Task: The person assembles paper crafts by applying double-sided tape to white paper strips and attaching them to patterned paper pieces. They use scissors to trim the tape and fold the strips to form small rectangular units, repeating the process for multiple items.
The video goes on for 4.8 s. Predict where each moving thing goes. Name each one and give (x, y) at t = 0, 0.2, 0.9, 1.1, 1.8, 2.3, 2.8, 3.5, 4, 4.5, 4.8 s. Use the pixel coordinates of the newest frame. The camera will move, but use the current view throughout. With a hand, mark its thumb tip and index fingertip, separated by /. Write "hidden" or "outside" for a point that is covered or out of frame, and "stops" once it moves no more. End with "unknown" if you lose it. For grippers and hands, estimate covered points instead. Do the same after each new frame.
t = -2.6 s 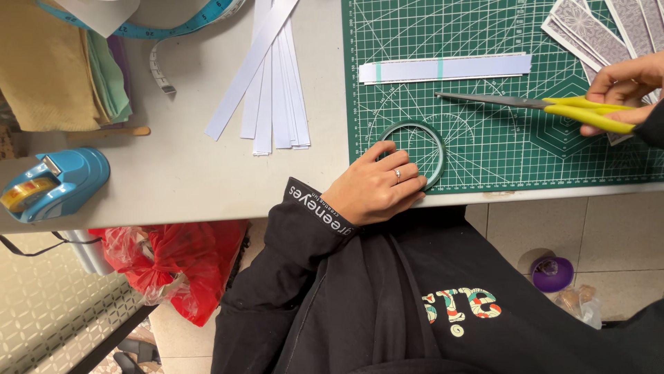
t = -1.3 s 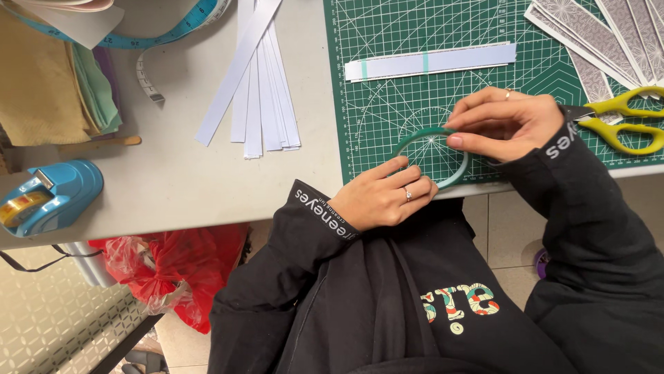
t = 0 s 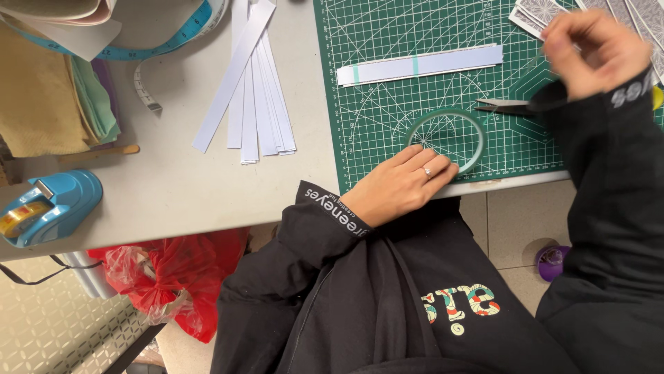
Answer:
small piece of green tape: hidden hidden (486, 55) (484, 57) (476, 63) (478, 63) (479, 63) (480, 65) (478, 64) stops
left hand: (428, 181)/(454, 159) (434, 181)/(456, 160) (465, 120)/(469, 64) (466, 122)/(476, 63) (449, 125)/(460, 68) (452, 125)/(462, 66) (455, 124)/(463, 66) (456, 126)/(465, 68) (456, 127)/(465, 68) (452, 120)/(463, 66) (444, 105)/(457, 57)
right hand: (540, 45)/(538, 43) (518, 45)/(522, 38) (481, 34)/(490, 29) (475, 34)/(486, 34) (471, 45)/(478, 40) (472, 45)/(479, 41) (471, 47)/(479, 42) (502, 62)/(498, 55) (496, 79)/(495, 71) (487, 75)/(486, 67) (583, 91)/(580, 75)

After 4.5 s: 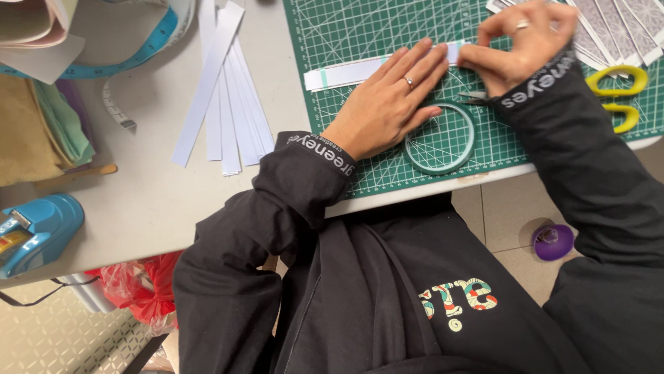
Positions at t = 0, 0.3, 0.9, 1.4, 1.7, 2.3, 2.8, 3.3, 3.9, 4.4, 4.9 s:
yellow-handled scissors: (600, 95) (600, 95) (561, 95) (586, 89) (574, 78) (584, 74) (575, 76) (582, 83) stops
layered paper strip with green tape bands: (378, 69) (378, 69) (390, 70) (394, 72) (394, 72) (392, 69) (389, 66) (385, 66) (380, 59) (383, 59) (382, 77)
small piece of green tape: (460, 50) (459, 51) (459, 51) (468, 56) (468, 56) (469, 46) (466, 34) hidden hidden (454, 40) (454, 53)
left hand: (441, 111)/(447, 54) (431, 96)/(441, 46) (394, 74)/(434, 35) (406, 69)/(432, 52) (407, 72)/(433, 54) (408, 67)/(437, 50) (417, 58)/(432, 40) (411, 67)/(438, 49) (417, 53)/(434, 28) (430, 54)/(453, 18) (435, 68)/(457, 31)
right hand: (473, 61)/(471, 54) (571, 71)/(567, 55) (610, 110)/(611, 76) (608, 95)/(607, 76) (591, 92)/(592, 69) (601, 102)/(607, 39) (571, 87)/(588, 57) (490, 52)/(483, 32) (470, 54)/(475, 27) (452, 57)/(468, 48) (456, 73)/(479, 48)

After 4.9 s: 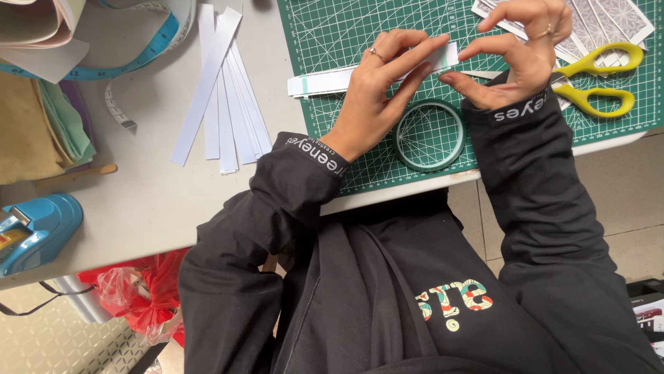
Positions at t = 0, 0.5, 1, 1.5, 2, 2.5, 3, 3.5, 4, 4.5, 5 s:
layered paper strip with green tape bands: (373, 75) (374, 79) (375, 83) (374, 77) (392, 53) (396, 44) (393, 50) (391, 49) (398, 52) (407, 47) (427, 61)
small piece of green tape: (444, 59) hidden hidden hidden (471, 38) (478, 32) hidden hidden hidden hidden hidden
left hand: (427, 72)/(445, 36) (429, 81)/(449, 47) (437, 89)/(451, 53) (431, 85)/(445, 41) (394, 53)/(378, 2) (381, 50)/(377, 41) (384, 51)/(387, 37) (384, 50)/(385, 42) (386, 46)/(384, 25) (399, 58)/(387, 29) (418, 72)/(405, 45)
right hand: (447, 78)/(468, 54) (446, 81)/(450, 66) (446, 87)/(454, 89) (454, 72)/(474, 32) (466, 49)/(494, 26) (475, 47)/(489, 14) (475, 49)/(478, 43) (478, 53)/(478, 44) (471, 47)/(497, 15) (423, 89)/(426, 76) (433, 80)/(442, 78)

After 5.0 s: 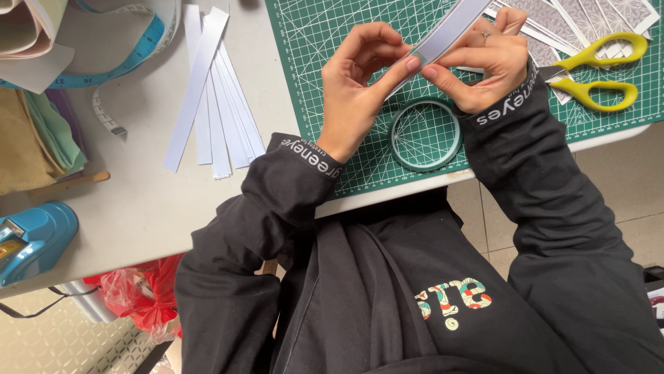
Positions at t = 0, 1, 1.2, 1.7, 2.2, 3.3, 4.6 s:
layered paper strip with green tape bands: (423, 54) (452, 34) (464, 17) (477, 10) (481, 11) (479, 3) (465, 31)
left hand: (414, 66)/(399, 38) (411, 72)/(391, 11) (403, 68)/(395, 20) (401, 64)/(387, 35) (394, 57)/(390, 32) (406, 65)/(409, 54) (381, 63)/(385, 36)
right hand: (430, 73)/(439, 70) (453, 52)/(458, 49) (480, 40)/(470, 41) (478, 31)/(480, 30) (478, 30)/(481, 28) (426, 88)/(432, 74) (479, 19)/(481, 6)

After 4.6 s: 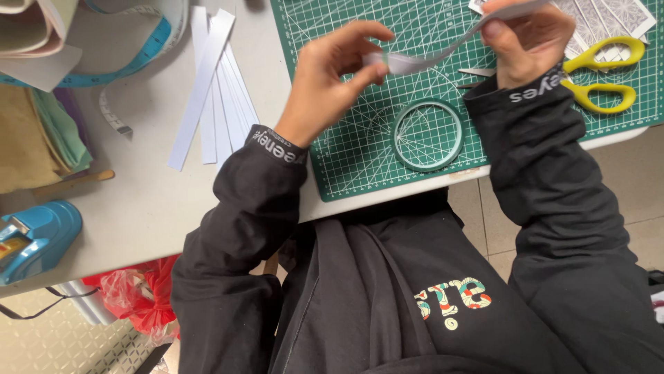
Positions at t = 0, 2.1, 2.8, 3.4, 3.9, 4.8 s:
layered paper strip with green tape bands: (467, 34) outside outside outside outside hidden
plain white paper strip: (201, 89) (201, 89) (205, 79) (218, 85) (270, 65) (388, 60)
left hand: (384, 66)/(388, 40) (136, 16)/outside (199, 104)/(192, 92) (201, 108)/(197, 98) (276, 77)/(274, 47) (336, 77)/(341, 56)

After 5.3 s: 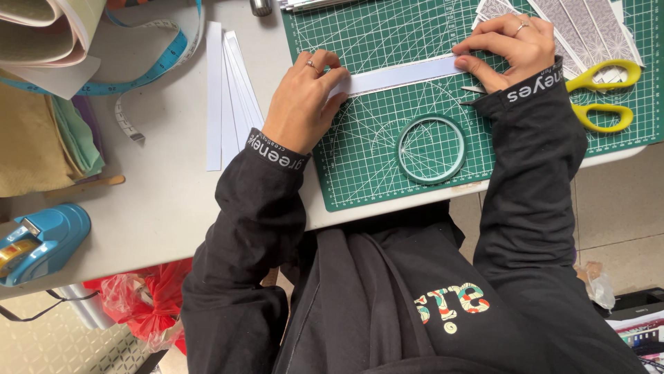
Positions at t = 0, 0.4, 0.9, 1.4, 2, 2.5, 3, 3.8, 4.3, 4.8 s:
left hand: (342, 96)/(343, 79) (324, 98)/(328, 78) (319, 91)/(325, 78) stops
right hand: (464, 68)/(465, 54) (469, 64)/(464, 53) (472, 65)/(466, 54) (478, 63)/(468, 53) (480, 61)/(468, 52) (482, 60)/(468, 53) stops

